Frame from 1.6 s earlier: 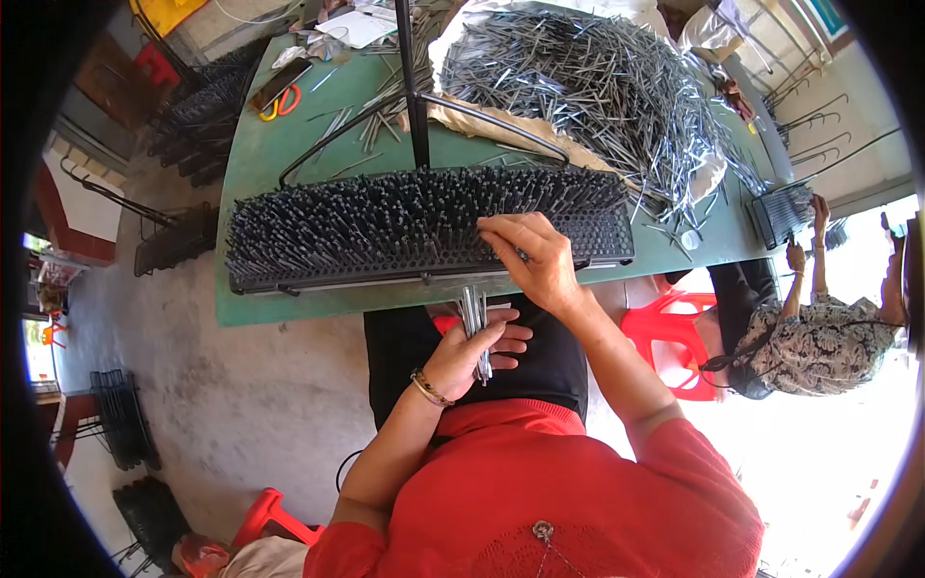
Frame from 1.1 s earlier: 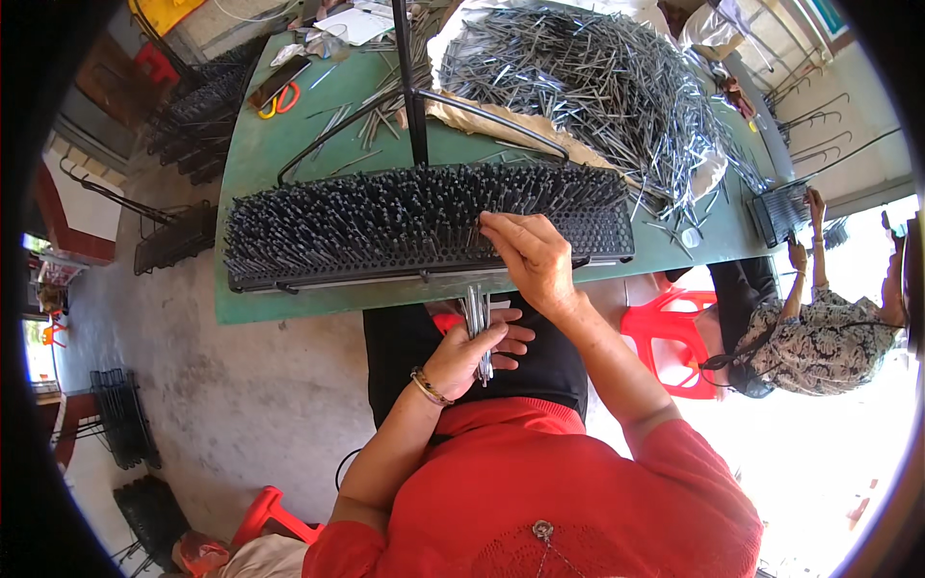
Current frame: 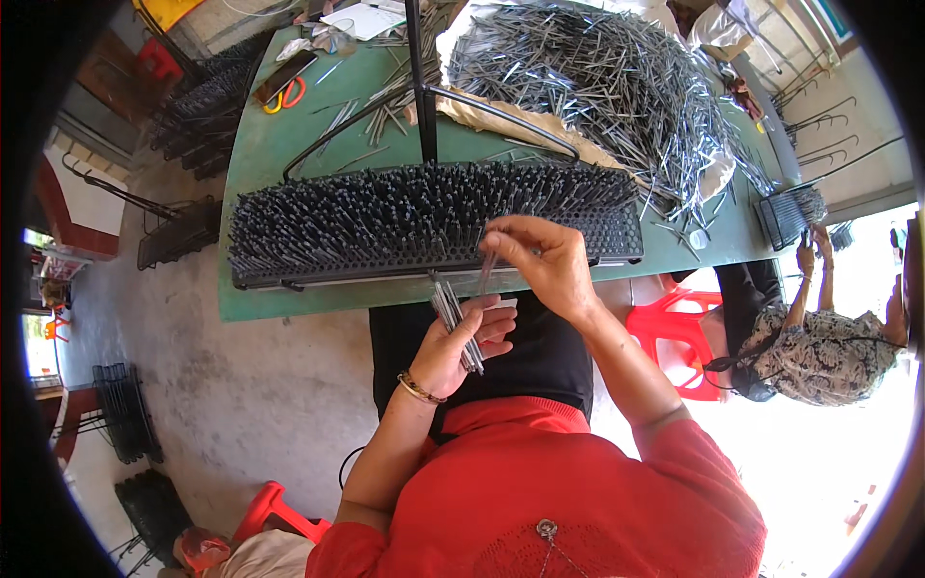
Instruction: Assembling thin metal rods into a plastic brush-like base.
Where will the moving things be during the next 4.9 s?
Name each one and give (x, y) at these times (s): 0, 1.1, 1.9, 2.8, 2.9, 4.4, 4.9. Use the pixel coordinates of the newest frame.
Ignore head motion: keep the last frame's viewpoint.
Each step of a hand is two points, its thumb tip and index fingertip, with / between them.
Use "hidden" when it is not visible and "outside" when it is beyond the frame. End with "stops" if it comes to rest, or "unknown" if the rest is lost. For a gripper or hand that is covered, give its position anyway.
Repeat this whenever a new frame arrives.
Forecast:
bundle of thin metal rods: (457, 324) (469, 330) (468, 329) (471, 331) (471, 331) (503, 327) (501, 322)
left hand: (475, 309)/(497, 298) (486, 324)/(499, 309) (480, 321)/(502, 306) (486, 316)/(507, 307) (487, 316)/(507, 308) (521, 322)/(543, 318) (518, 313)/(536, 312)
right hand: (495, 240)/(491, 231) (458, 250)/(453, 229) (484, 283)/(484, 272) (511, 211)/(512, 199) (511, 211)/(513, 200) (515, 288)/(511, 291) (575, 206)/(567, 202)

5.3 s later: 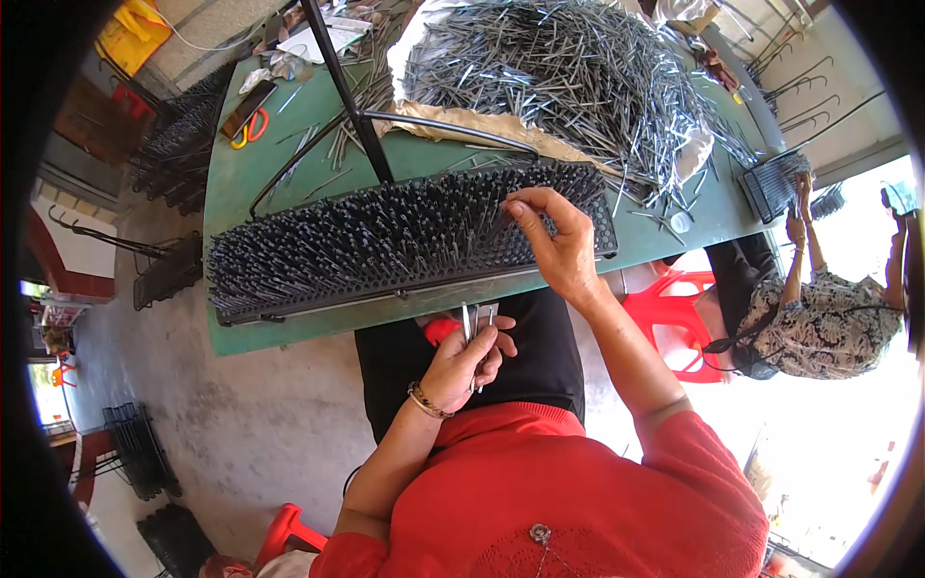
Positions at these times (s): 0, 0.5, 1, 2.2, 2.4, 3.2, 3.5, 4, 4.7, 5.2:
right hand: (516, 209)/(514, 200) (509, 217)/(506, 206) (507, 216)/(503, 208) (506, 230)/(507, 217) (505, 233)/(509, 221) (492, 223)/(492, 209) (492, 233)/(487, 218) (487, 291)/(484, 285) (471, 217)/(468, 201) (461, 221)/(458, 206)

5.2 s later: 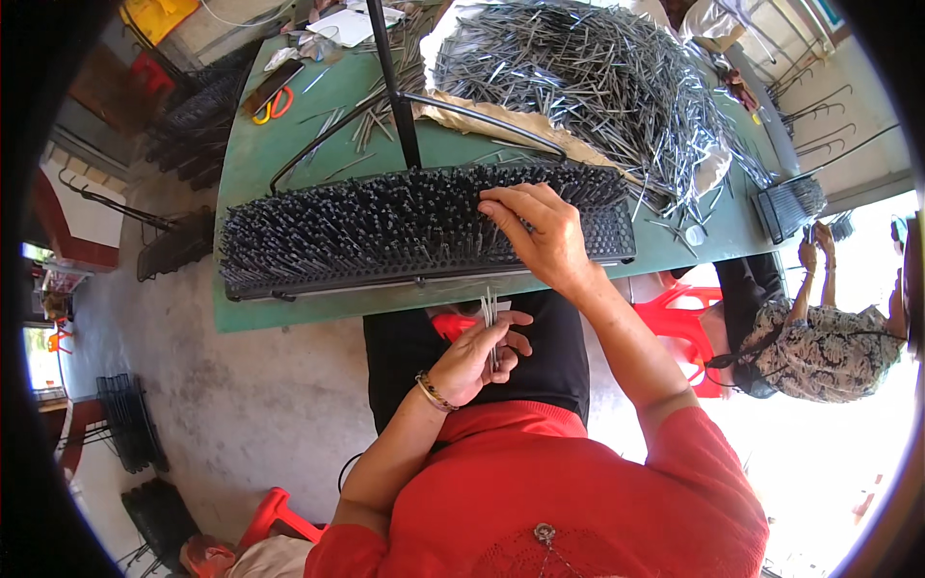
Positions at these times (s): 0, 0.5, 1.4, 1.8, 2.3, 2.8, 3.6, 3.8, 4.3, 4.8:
left hand: (506, 320)/(530, 324) (509, 324)/(535, 324) (528, 337)/(541, 318) (526, 341)/(538, 323) (524, 341)/(537, 324) (521, 340)/(534, 324) (519, 338)/(532, 323) (518, 340)/(531, 325) (512, 335)/(523, 317) (525, 61)/(504, 49)
right hand: (491, 212)/(489, 197) (496, 239)/(498, 216) (531, 212)/(531, 203) (509, 231)/(510, 216) (505, 229)/(504, 216) (513, 229)/(512, 217) (504, 241)/(506, 220) (510, 241)/(513, 218) (573, 240)/(570, 223) (516, 332)/(514, 328)

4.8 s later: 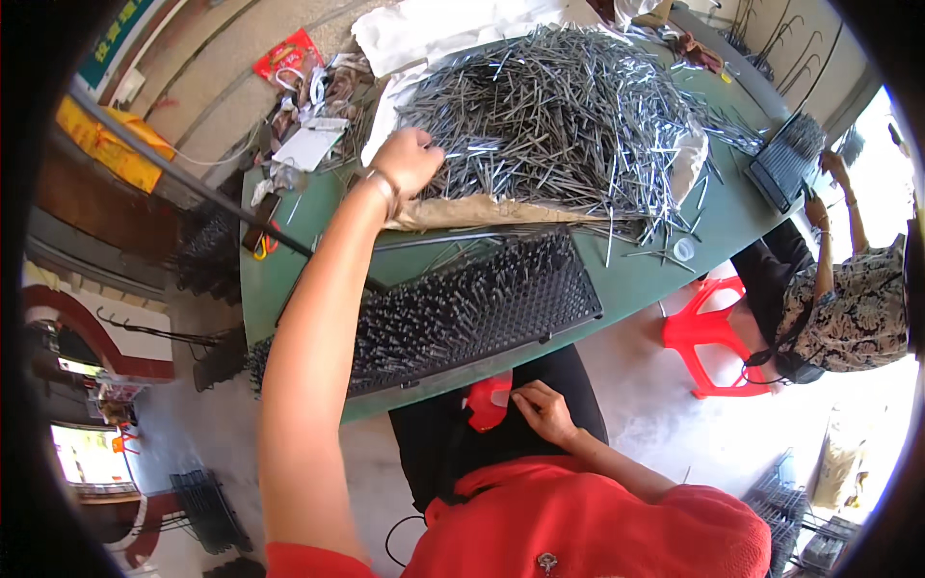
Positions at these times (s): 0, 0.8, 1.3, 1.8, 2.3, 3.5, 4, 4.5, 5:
thick bundle of thin metal rods: hidden hidden hidden hidden (464, 125) (449, 126) (476, 81) (474, 83) (460, 89)
left hand: (439, 154)/(422, 146) (519, 180)/(472, 164) (505, 180)/(468, 162) (477, 168)/(454, 166) (473, 142)/(451, 140) (450, 110)/(443, 114) (483, 61)/(475, 68) (494, 74)/(481, 72) (473, 69)/(469, 72)
right hand: (518, 399)/(516, 395) (507, 403)/(509, 397) (507, 407)/(506, 399) (507, 408)/(509, 401) (508, 405)/(510, 400) (532, 411)/(529, 408) (562, 94)/(536, 105) (525, 84)/(511, 90) (544, 82)/(513, 101)

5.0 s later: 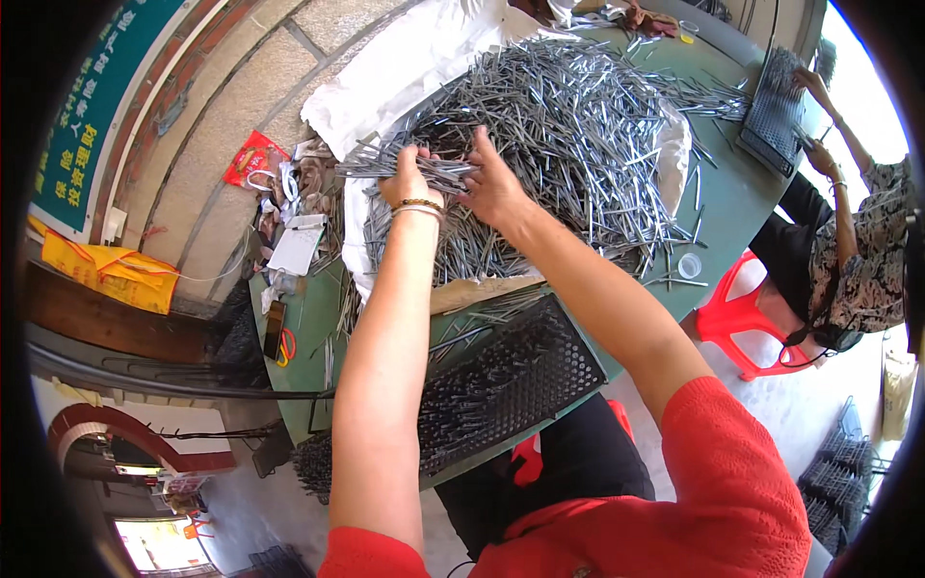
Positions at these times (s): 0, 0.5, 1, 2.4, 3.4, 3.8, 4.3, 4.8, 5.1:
thick bundle of thin metal rods: (410, 168) (391, 159) (425, 216) (544, 457) (525, 467) (526, 472) (531, 462) stops
left hand: (415, 143)/(412, 146) (416, 140)/(404, 139) (447, 179)/(454, 184) (563, 472)/(563, 436) (546, 479)/(543, 441) (545, 491)/(545, 451) (548, 483)/(548, 449) (550, 481)/(553, 463) (552, 484)/(558, 457)
right hand: (492, 131)/(471, 156) (468, 137)/(434, 149) (440, 99)/(398, 159) (532, 398)/(536, 398) (478, 403)/(462, 395) (494, 456)/(496, 436) (505, 420)/(510, 417) (484, 392)/(485, 376) (483, 386)/(479, 370)

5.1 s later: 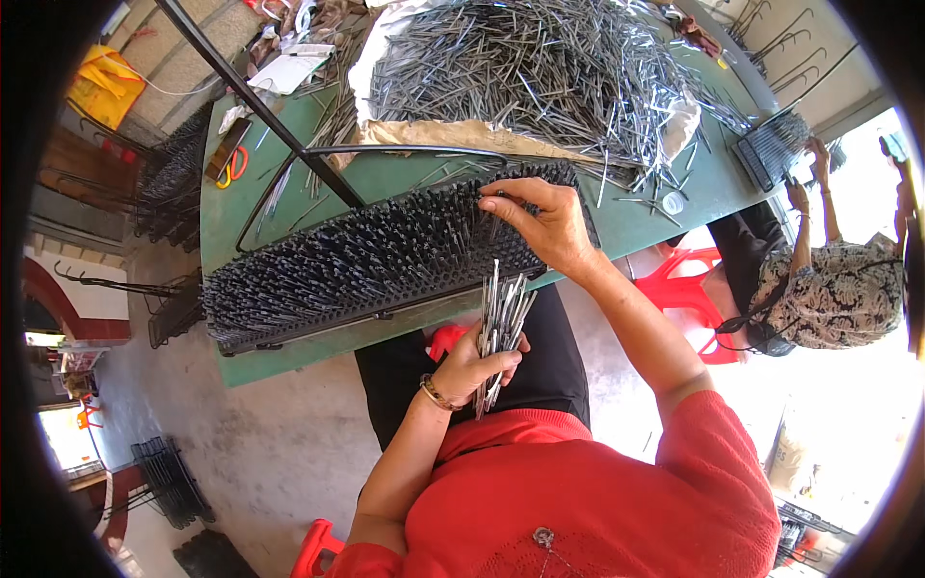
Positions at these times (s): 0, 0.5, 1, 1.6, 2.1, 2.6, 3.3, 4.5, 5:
left hand: (517, 358)/(524, 332) (515, 355)/(516, 336) (516, 354)/(515, 335) (521, 354)/(517, 328) (535, 347)/(533, 324) (537, 350)/(537, 329) (534, 351)/(534, 331) stops
right hand: (488, 207)/(487, 191) (479, 222)/(476, 205) (483, 228)/(472, 206) (477, 236)/(473, 221) (531, 226)/(522, 231) (529, 189)/(520, 182) (524, 198)/(515, 187) (503, 237)/(494, 214) (514, 230)/(505, 204)

